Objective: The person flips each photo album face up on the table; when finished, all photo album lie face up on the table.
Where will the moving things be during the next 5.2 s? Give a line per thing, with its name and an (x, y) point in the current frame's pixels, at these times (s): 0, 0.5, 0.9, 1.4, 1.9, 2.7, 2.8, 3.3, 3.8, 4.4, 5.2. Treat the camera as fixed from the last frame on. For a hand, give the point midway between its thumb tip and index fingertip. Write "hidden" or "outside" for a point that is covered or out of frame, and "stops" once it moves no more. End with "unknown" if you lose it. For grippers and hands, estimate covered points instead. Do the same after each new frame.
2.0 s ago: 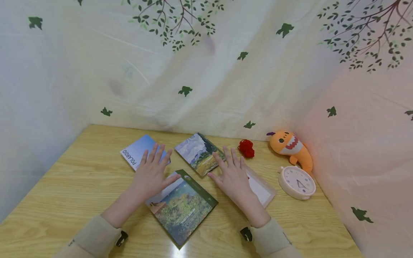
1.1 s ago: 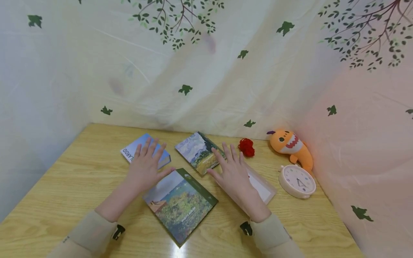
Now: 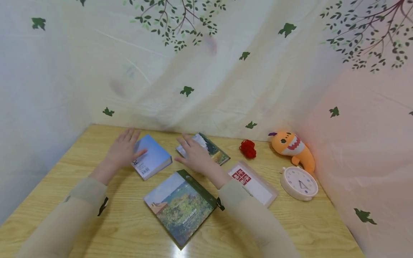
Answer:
blue Polaroid photo album: (148, 156) (148, 156) (148, 156) (148, 156) (149, 154) (150, 147) (150, 146) (153, 144) (150, 145) (144, 152) (145, 161)
left hand: (143, 140) (144, 146) (145, 146) (146, 146) (146, 141) (145, 129) (144, 129) (143, 128) (139, 133) (136, 141) (132, 150)
right hand: (177, 148) (169, 157) (167, 154) (168, 154) (167, 150) (164, 145) (164, 145) (164, 147) (158, 149) (153, 157) (156, 165)

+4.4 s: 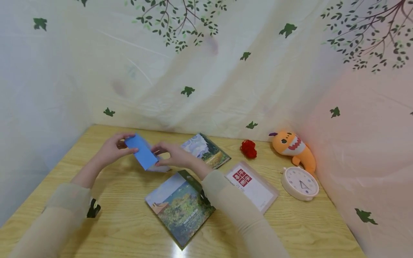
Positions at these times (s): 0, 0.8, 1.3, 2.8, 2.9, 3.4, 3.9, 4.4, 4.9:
blue Polaroid photo album: (145, 153) (146, 161) stops
left hand: (137, 141) (133, 150) (132, 156) (182, 146) (186, 147) (192, 149) stops
right hand: (154, 157) (157, 165) (162, 167) (215, 149) (217, 150) (224, 155) (223, 156) (224, 155) (225, 152)

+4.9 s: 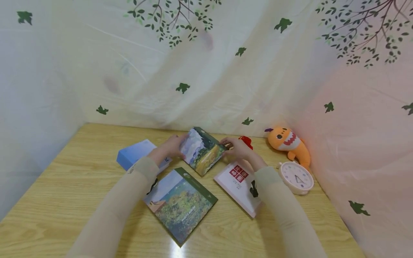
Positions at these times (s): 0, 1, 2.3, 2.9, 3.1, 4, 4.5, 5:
wheat field and clouds painting album: (202, 150) (200, 150) (206, 141) (203, 142) (203, 142) (197, 143) (195, 146) (195, 147)
left hand: (188, 145) (187, 137) (188, 130) (186, 131) (186, 131) (182, 133) (181, 136) (179, 139)
right hand: (221, 149) (220, 147) (221, 144) (216, 146) (216, 147) (210, 149) (206, 155) (206, 157)

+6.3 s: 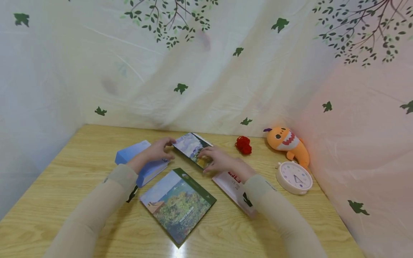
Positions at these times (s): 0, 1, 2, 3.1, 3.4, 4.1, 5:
green garden painting album: (178, 206) (178, 206) (179, 206) (178, 207) (181, 206) (188, 197) (198, 184)
left hand: (176, 149) (181, 164) (177, 178) (180, 176) (181, 176) (182, 169) (185, 161)
right hand: (201, 165) (203, 179) (204, 200) (206, 202) (207, 201) (212, 194) (215, 189)

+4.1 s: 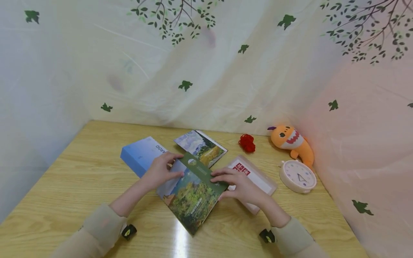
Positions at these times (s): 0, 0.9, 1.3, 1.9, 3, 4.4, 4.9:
green garden painting album: (192, 193) (202, 180) (204, 176) (201, 177) (185, 189) (187, 195) (184, 196)
left hand: (185, 165) (189, 157) (188, 156) (183, 156) (167, 171) (163, 185) (163, 187)
right hand: (215, 190) (218, 185) (218, 184) (212, 184) (195, 203) (197, 210) (196, 207)

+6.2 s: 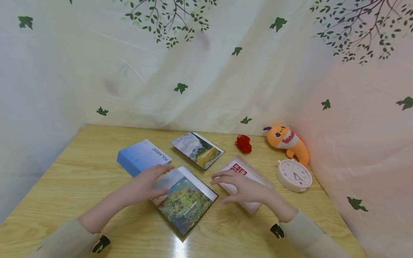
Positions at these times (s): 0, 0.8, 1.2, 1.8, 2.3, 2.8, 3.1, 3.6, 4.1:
left hand: (173, 178) (211, 173) (220, 181) (217, 185) (216, 186) (216, 187) (217, 187) (217, 185) (222, 179)
right hand: (216, 193) (250, 170) stops

